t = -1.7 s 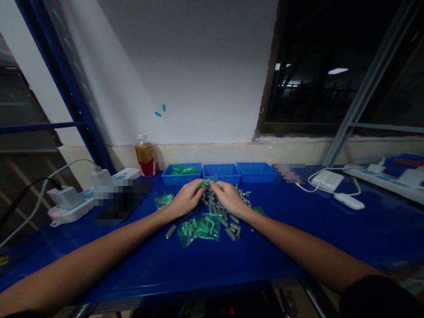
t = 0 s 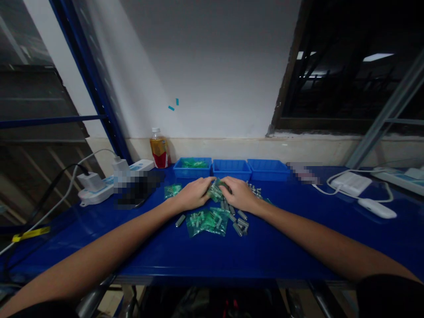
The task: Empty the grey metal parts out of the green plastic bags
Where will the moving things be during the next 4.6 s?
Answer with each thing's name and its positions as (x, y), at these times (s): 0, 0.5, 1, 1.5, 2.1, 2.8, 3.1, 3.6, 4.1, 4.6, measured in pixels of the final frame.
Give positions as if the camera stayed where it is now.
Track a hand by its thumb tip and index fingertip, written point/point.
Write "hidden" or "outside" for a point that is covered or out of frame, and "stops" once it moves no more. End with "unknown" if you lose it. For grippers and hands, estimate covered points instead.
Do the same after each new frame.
green plastic bag: (215, 190) (214, 193) (214, 189) (213, 185) (210, 186) (218, 178) (215, 174) (187, 165) (187, 162) (193, 163)
left hand: (210, 193)/(216, 183) (209, 192)/(211, 193) (214, 193)/(213, 191) (212, 194)/(214, 179) (209, 185)/(206, 192) (208, 183)/(213, 180) (204, 178)/(210, 178) (189, 168)/(189, 165) (184, 163)/(184, 161) (185, 164)/(183, 165)
right hand: (221, 187)/(218, 186) (219, 191)/(217, 190) (222, 187)/(215, 185) (220, 190)/(214, 186) (223, 189)/(214, 185) (223, 182)/(220, 180) (223, 180)/(223, 181) (237, 176)/(238, 176) (244, 171)/(245, 171) (236, 180)/(236, 180)

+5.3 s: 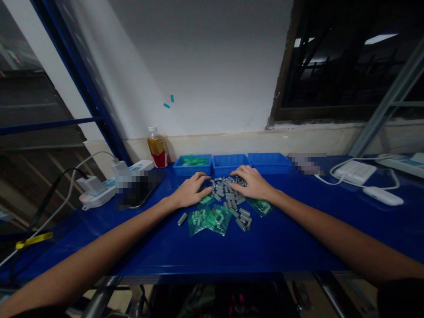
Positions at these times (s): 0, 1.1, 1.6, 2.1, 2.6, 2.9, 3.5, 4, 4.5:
left hand: (212, 189)/(212, 180) (213, 187)/(215, 184) (209, 185)/(214, 182) (209, 185)/(213, 184) (210, 186)/(213, 184) (211, 186)/(213, 184) (212, 193)/(214, 185) (212, 193)/(213, 186) (211, 191)/(212, 188)
right hand: (232, 186)/(231, 178) (233, 186)/(232, 183) (233, 184)/(232, 183) (233, 184)/(232, 184) (233, 184)/(232, 183) (233, 184)/(231, 183) (242, 174)/(240, 181) (242, 177)/(239, 177) (239, 179)/(236, 179)

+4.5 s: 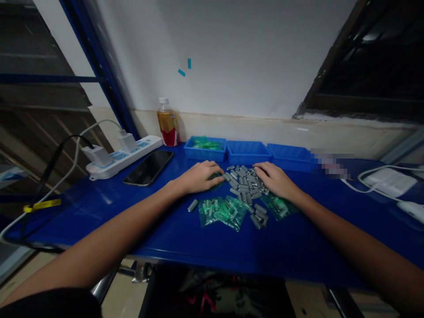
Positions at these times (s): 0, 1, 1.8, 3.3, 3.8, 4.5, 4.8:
left hand: (225, 181)/(225, 177) (221, 171)/(227, 172) (221, 169)/(226, 171) (238, 160)/(240, 160) (234, 163)/(237, 161) (237, 164)/(237, 160) (235, 162)/(234, 161)
right hand: (256, 171)/(252, 170) (247, 170)/(246, 173) (246, 170)/(245, 172) (237, 167)/(238, 166) (238, 164)/(239, 166) (241, 162)/(239, 167) (239, 166)/(239, 159)

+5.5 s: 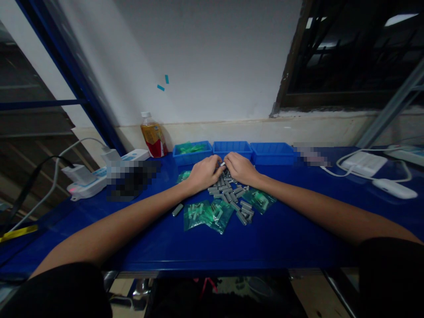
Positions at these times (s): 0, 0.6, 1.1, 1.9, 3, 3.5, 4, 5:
grey metal cylinder: (223, 164) (224, 156) (235, 149) hidden hidden hidden hidden hidden
left hand: (223, 167)/(220, 164) (219, 164)/(220, 162) (223, 168)/(222, 170) (222, 168)/(221, 169) (222, 168)/(222, 169) (222, 168)/(222, 169) (213, 170)/(219, 167) (226, 176)/(227, 175)
right hand: (225, 161)/(225, 165) (227, 159)/(226, 158) (235, 151)/(236, 150) unknown

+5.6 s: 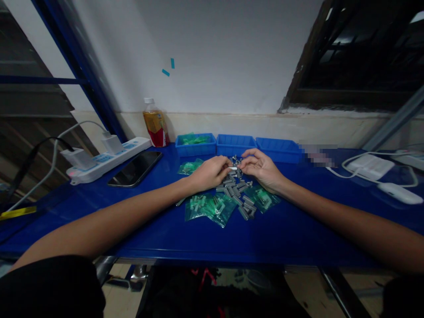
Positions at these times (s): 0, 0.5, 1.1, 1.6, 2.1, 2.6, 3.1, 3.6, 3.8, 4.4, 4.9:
grey metal cylinder: (233, 168) (233, 168) (233, 168) (233, 169) (231, 165) (234, 162) (234, 161) (235, 162) (235, 161) (256, 139) hidden
left hand: (230, 170)/(231, 169) (230, 170)/(231, 169) (230, 171)/(230, 169) (230, 171)/(231, 170) (231, 166)/(230, 170) (233, 159)/(233, 162) (232, 160)/(229, 168) (236, 166)/(234, 162) (234, 162)/(232, 166) (218, 170)/(217, 169) (197, 187)/(206, 159)
right hand: (242, 171)/(244, 157) (240, 170)/(240, 163) (240, 169)/(239, 169) (257, 146)/(245, 165) (233, 177)/(232, 161) (237, 165)/(234, 165) (236, 169)/(235, 161) (239, 163)/(239, 170) (237, 166)/(237, 166) (256, 143)/(256, 142) (242, 166)/(238, 159)

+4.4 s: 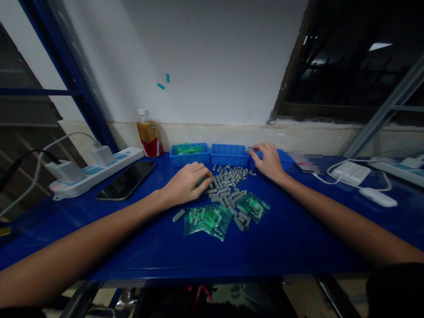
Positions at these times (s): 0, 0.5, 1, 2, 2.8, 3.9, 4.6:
green bag of metal parts: (195, 221) (195, 221) (204, 204) (216, 182) (219, 177) stops
green bag of metal parts: (217, 222) (217, 222) (226, 204) (219, 201) stops
grey metal cylinder: hidden hidden hidden hidden (222, 160) (222, 162) (242, 148)
left hand: (213, 180)/(212, 179) (192, 199)/(201, 169) (223, 219)/(231, 189) (213, 167)/(214, 161) (220, 164)/(219, 163) (221, 167)/(222, 161) (211, 168)/(217, 169)
right hand: (249, 152)/(249, 152) (236, 175)/(232, 168) (224, 219)/(213, 200) (213, 166)/(210, 166) (222, 164)/(221, 162) (225, 164)/(225, 167) (240, 150)/(242, 150)

